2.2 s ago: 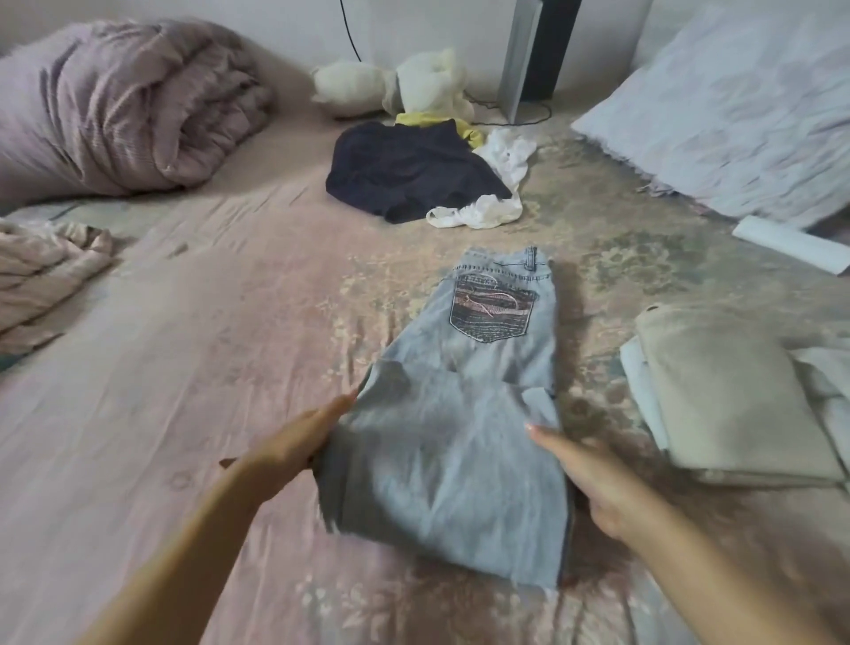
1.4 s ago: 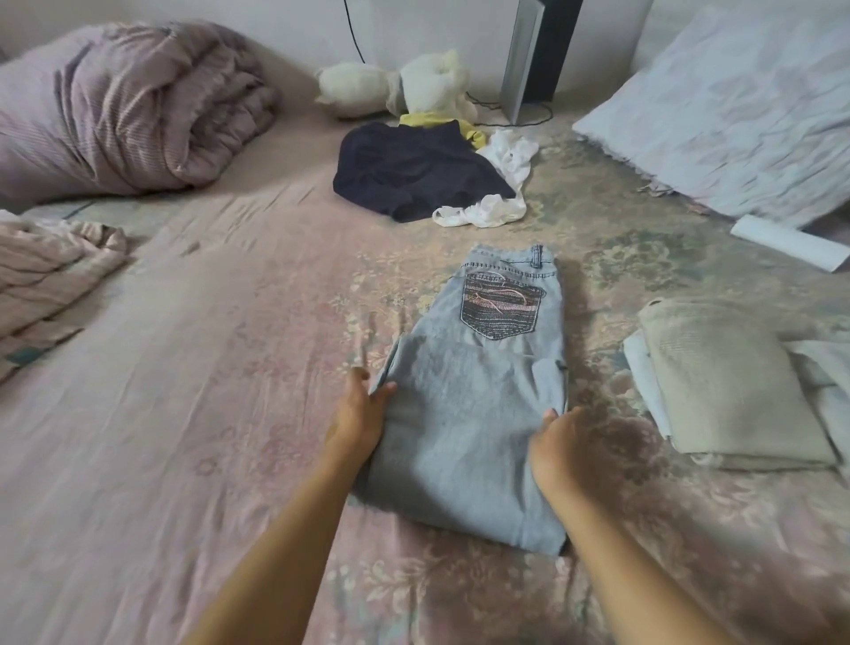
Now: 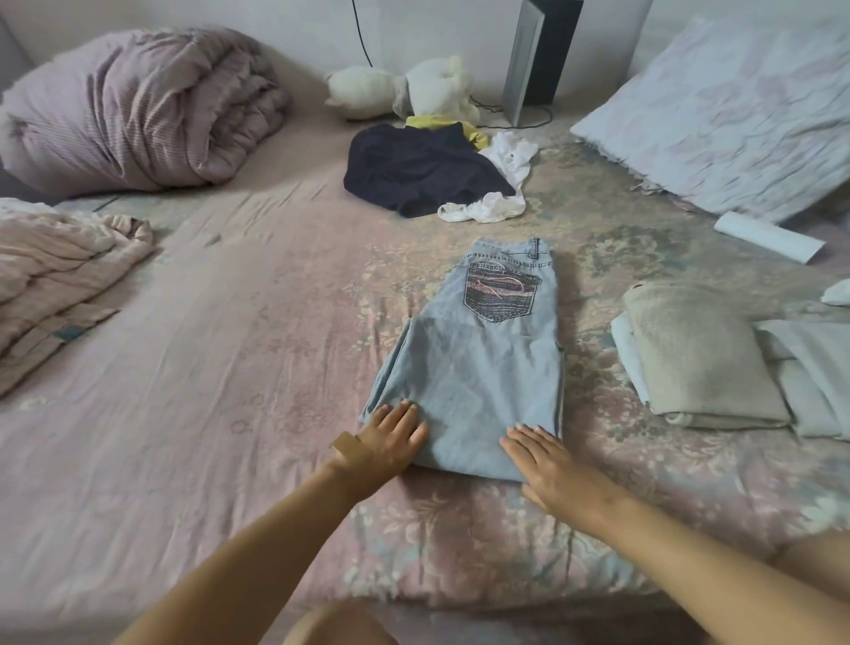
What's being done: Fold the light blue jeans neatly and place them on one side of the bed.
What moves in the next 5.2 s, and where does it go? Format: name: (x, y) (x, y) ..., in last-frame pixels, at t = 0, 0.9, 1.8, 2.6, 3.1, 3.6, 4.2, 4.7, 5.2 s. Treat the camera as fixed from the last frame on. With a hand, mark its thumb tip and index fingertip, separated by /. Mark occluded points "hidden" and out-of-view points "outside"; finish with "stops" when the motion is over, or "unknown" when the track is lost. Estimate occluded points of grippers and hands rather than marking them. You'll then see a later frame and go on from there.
light blue jeans: (478, 366) (491, 363) (486, 330) (484, 330) (484, 330) (491, 329) (543, 297) outside outside
left hand: (402, 442)/(416, 428) (420, 400)/(413, 385) (410, 307)/(405, 318) (467, 270)/(460, 245) (469, 302)/(460, 280) (453, 322)/(424, 334) (512, 281)/(479, 282) outside outside/(805, 353)
right hand: (536, 524)/(511, 454) (559, 394)/(565, 386) (547, 308)/(554, 320) (491, 289)/(490, 267) (495, 301)/(506, 277) (526, 327)/(538, 319) (601, 282)/(616, 267) outside outside

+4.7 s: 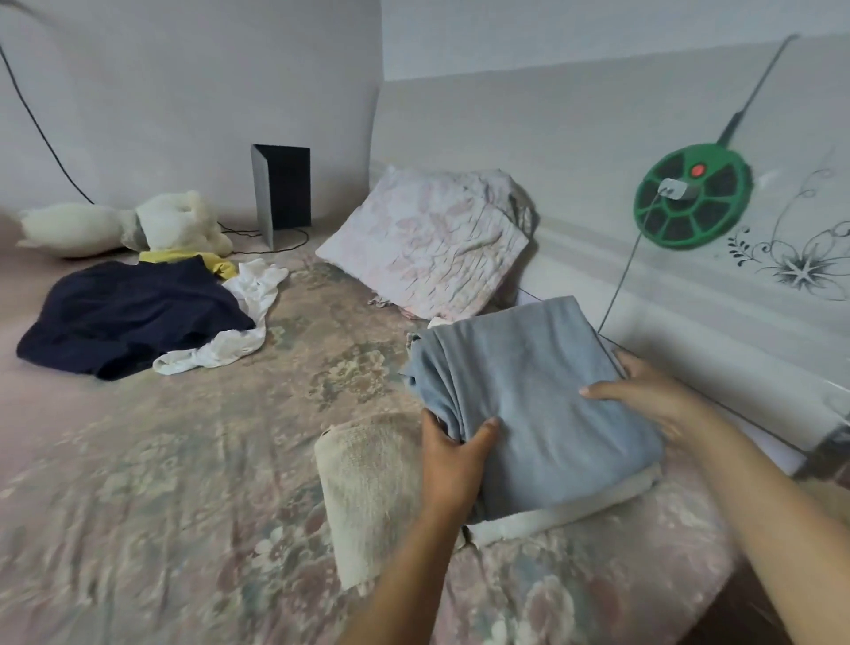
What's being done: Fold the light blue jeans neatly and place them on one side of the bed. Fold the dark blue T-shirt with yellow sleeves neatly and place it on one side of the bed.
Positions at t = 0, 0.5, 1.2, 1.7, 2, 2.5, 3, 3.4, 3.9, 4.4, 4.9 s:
light blue jeans: (534, 403) (559, 459) (520, 460) stops
dark blue T-shirt with yellow sleeves: (133, 313) (133, 313) (133, 313) (133, 313) (133, 313) (133, 313) (137, 305) (108, 297) (102, 360) (110, 464) outside
left hand: (498, 422)/(458, 395) (512, 471)/(472, 457) (538, 462)/(510, 427) (188, 593)/(179, 594) (103, 458)/(91, 437) (105, 431)/(99, 414) (107, 436)/(99, 420) (105, 430)/(98, 416) (124, 475)/(130, 449) (73, 591)/(53, 592) outside
right hand: (574, 398)/(577, 371) (520, 441)/(521, 404) (545, 443)/(542, 412) (310, 532)/(306, 529) (189, 488)/(201, 486) (160, 388)/(163, 380) (152, 357)/(153, 353) (129, 348)/(134, 350) (128, 471)/(139, 472) (199, 550)/(203, 535) outside

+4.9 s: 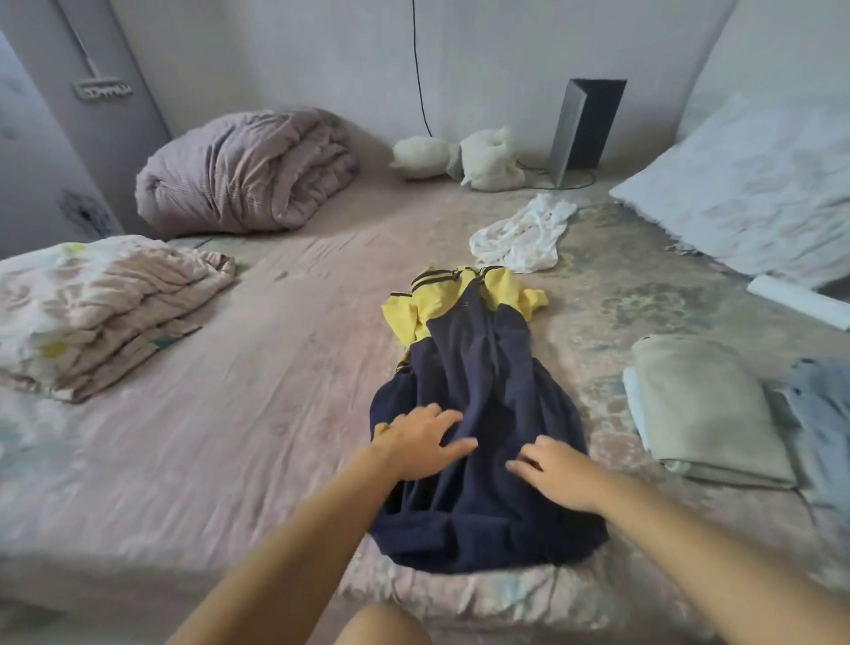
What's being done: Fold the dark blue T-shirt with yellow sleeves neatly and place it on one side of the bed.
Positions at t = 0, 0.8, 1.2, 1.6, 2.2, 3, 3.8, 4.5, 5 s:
dark blue T-shirt with yellow sleeves: (478, 419) (470, 361) (467, 349) (475, 363) (480, 398) (479, 425) (480, 423) (469, 417) (455, 382)
left hand: (472, 432)/(457, 407) (455, 382)/(446, 360) (456, 368)/(443, 357) (448, 291)/(444, 292) (465, 296)/(465, 290) (444, 321)/(443, 290) (454, 331)/(455, 315) (306, 323)/(319, 315) (282, 219)/(280, 217)
right hand: (503, 457)/(518, 466) (458, 289)/(461, 270) (462, 269)/(471, 264) (490, 214)/(490, 226) (494, 221)/(472, 243) (462, 286)/(460, 273) (458, 312)/(455, 306) (490, 341)/(495, 340) (497, 225)/(510, 210)

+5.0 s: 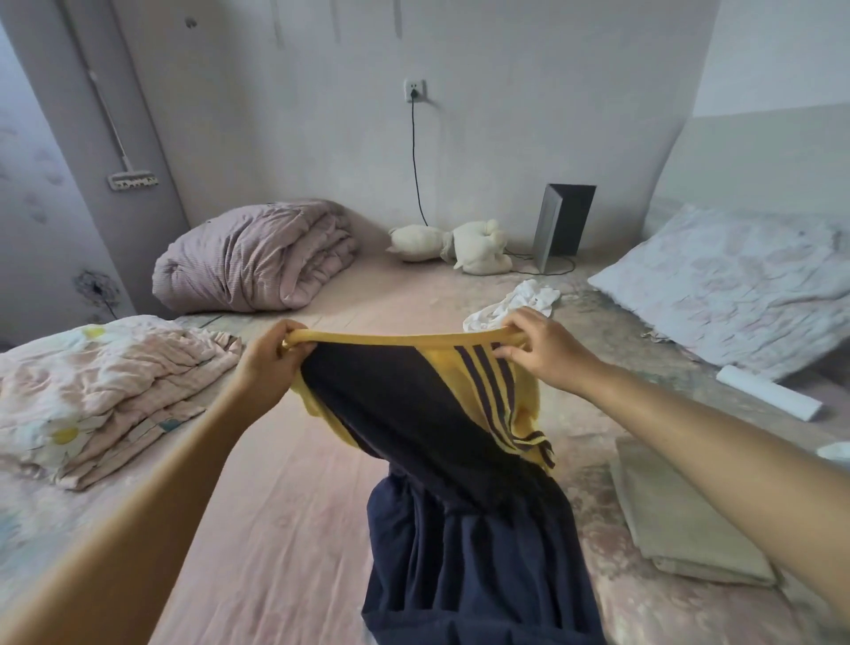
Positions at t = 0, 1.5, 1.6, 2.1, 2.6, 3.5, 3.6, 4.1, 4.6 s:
dark blue T-shirt with yellow sleeves: (458, 485) (434, 253) (429, 242) (413, 217) (429, 228) (408, 192) (404, 176) (407, 362) (406, 463)
left hand: (311, 336)/(310, 336) outside outside outside outside (278, 36)/(272, 36) (277, 36)/(275, 49) (281, 419)/(274, 408) outside/(294, 618)
right hand: (491, 343)/(502, 330) outside outside outside outside (538, 49)/(539, 31) (541, 45)/(543, 29) (539, 359)/(525, 361) (591, 611)/(548, 579)

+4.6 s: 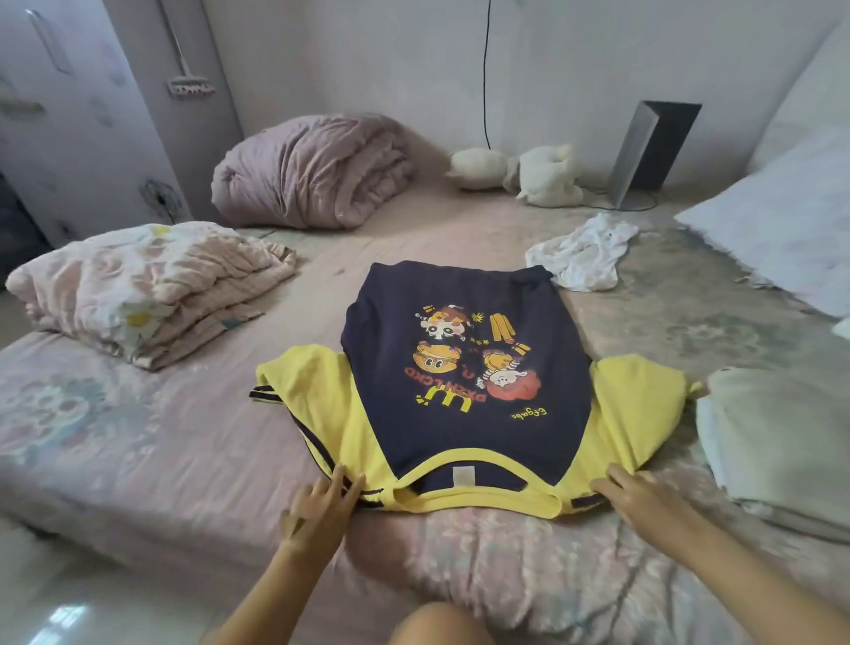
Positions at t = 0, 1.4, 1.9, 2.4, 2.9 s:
dark blue T-shirt with yellow sleeves: (467, 379) (465, 396) (451, 393) stops
left hand: (320, 553)/(350, 508) (509, 426)/(507, 415) (463, 404)/(461, 397) (434, 419)/(457, 385) (410, 458)/(436, 410)
right hand: (659, 547)/(613, 511) (572, 365)/(572, 350) (538, 456)/(541, 419) (557, 483)/(561, 448) (560, 542)/(544, 512)

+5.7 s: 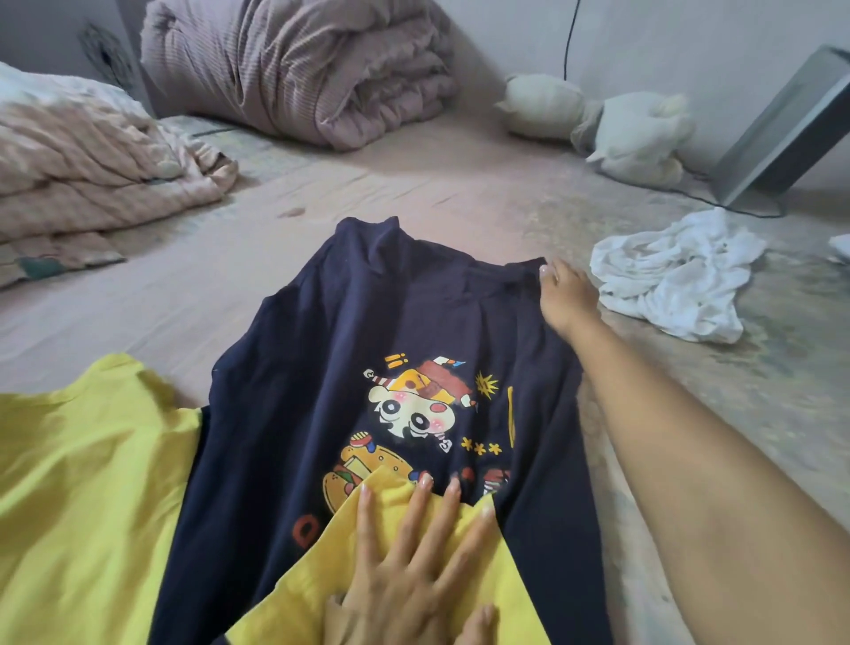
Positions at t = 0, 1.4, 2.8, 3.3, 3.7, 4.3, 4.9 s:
dark blue T-shirt with yellow sleeves: (392, 465) (361, 572) (347, 577) (313, 632) outside outside outside
left hand: (482, 573)/(477, 499) (222, 593)/(216, 545) outside outside outside outside outside
right hand: (541, 267)/(547, 264) outside outside/(201, 639) outside outside outside outside

